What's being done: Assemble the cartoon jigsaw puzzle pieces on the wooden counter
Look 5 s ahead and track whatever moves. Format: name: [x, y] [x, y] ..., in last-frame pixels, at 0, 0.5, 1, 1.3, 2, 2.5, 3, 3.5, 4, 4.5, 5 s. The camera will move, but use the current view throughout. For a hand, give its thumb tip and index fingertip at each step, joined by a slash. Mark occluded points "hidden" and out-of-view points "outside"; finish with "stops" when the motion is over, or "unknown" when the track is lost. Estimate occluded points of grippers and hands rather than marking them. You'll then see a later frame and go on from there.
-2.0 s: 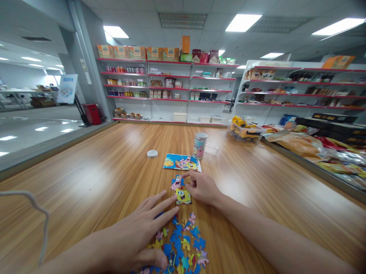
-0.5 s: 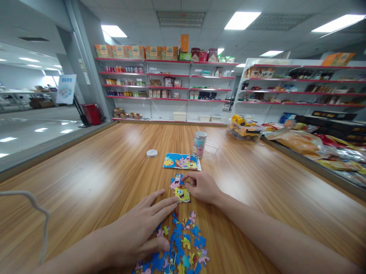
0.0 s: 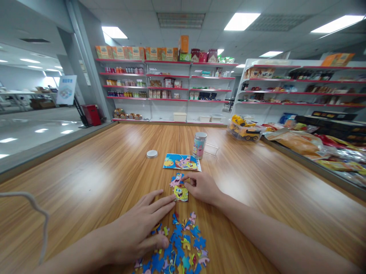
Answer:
pile of loose puzzle pieces: [178, 245] [178, 245] [178, 245] [178, 245] [178, 245] [178, 245] [178, 245] [170, 245] [170, 244] [170, 244] [176, 241]
left hand: [169, 243]/[178, 203] [170, 247]/[180, 207] [171, 252]/[182, 208] [172, 251]/[182, 208] [171, 243]/[180, 207] [154, 198]/[158, 207] [154, 203]/[151, 214] [156, 216]/[152, 220] [156, 220]/[153, 220] [158, 221]/[167, 217] [164, 258]/[178, 203]

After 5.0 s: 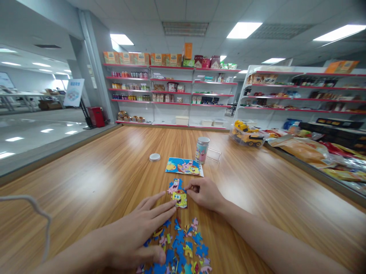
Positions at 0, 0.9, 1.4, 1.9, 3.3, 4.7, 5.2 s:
pile of loose puzzle pieces: [178, 248] [177, 252] [176, 255] [171, 259] [159, 259] [159, 263] [161, 263]
left hand: [166, 265]/[180, 208] [167, 268]/[180, 214] [167, 265]/[181, 215] [161, 214]/[173, 218] [162, 234]/[180, 211] unknown
right hand: [190, 192]/[186, 193] [196, 235]/[203, 216] [200, 246]/[202, 228] [189, 262]/[175, 248] outside/[158, 263] outside/[173, 267] [173, 269]/[169, 265]

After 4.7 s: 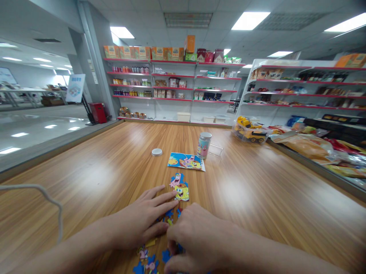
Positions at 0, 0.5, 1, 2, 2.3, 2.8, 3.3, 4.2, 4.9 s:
pile of loose puzzle pieces: [162, 250] [164, 250] [161, 253] [175, 248] [175, 249] [182, 243] stops
right hand: outside/[175, 254] [175, 255]/[171, 252] [172, 268]/[177, 253] [184, 259]/[189, 246] [183, 256]/[183, 249] [189, 178]/[185, 180] [190, 179]/[190, 179] [189, 178]/[185, 177] [192, 181]/[186, 179]

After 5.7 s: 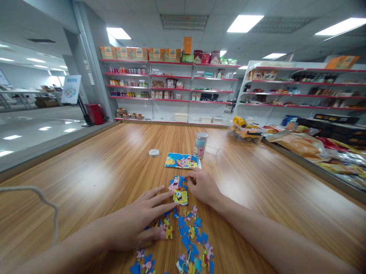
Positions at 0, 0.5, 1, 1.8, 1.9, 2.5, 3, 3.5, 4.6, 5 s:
left hand: [165, 236]/[182, 206] [161, 218]/[175, 215] [159, 205]/[165, 213] [163, 210]/[166, 213] [161, 209]/[166, 212] [160, 206]/[163, 210] [159, 204]/[163, 211] [159, 207]/[157, 212] [159, 204]/[162, 210] [159, 209]/[161, 215]
right hand: [190, 180]/[184, 180] [191, 205]/[178, 212] [191, 213]/[174, 218] [191, 217]/[175, 222] [192, 215]/[178, 220] [177, 227]/[181, 213] [178, 223]/[185, 213] [177, 235]/[192, 222] [183, 228]/[195, 220] [182, 230]/[194, 221]

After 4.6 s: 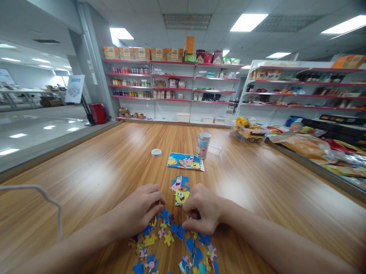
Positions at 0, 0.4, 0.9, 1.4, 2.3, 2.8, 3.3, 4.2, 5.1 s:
pile of loose puzzle pieces: [174, 242] [175, 242] [175, 243] [175, 243] [174, 244] [174, 245] [174, 246] [174, 250] [178, 245]
left hand: [162, 204]/[164, 210] [161, 209]/[163, 214] [164, 218]/[168, 221] [164, 219]/[170, 224] [164, 229]/[174, 230] [164, 232]/[175, 231] [164, 236]/[176, 234] [164, 250]/[162, 252] outside
right hand: [185, 229]/[197, 221] [185, 230]/[196, 221] [182, 230]/[195, 221] [183, 222]/[193, 219] [182, 226]/[191, 219] [181, 229]/[192, 219] [182, 232]/[193, 221] [186, 211]/[199, 208] [186, 210]/[199, 209]

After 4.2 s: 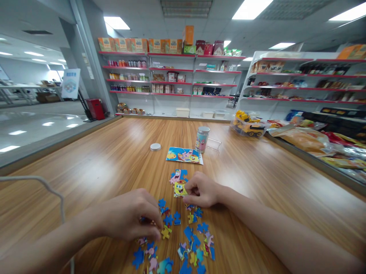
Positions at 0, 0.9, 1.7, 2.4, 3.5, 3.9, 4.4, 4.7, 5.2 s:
pile of loose puzzle pieces: [173, 237] [177, 233] [182, 245] [188, 229] [174, 239] stops
left hand: [164, 237]/[162, 239] outside [170, 246]/[168, 250] outside/[185, 269] [169, 207]/[181, 197] [167, 205]/[178, 190] [169, 218]/[185, 211] [168, 217]/[177, 212] [168, 214]/[178, 207]
right hand: [185, 202]/[198, 199] [185, 201]/[198, 200] [185, 201]/[197, 200] [185, 180]/[201, 184] [182, 218]/[175, 216] [179, 236]/[170, 233] [189, 209]/[197, 204] [188, 227]/[197, 217] [186, 220]/[197, 212]

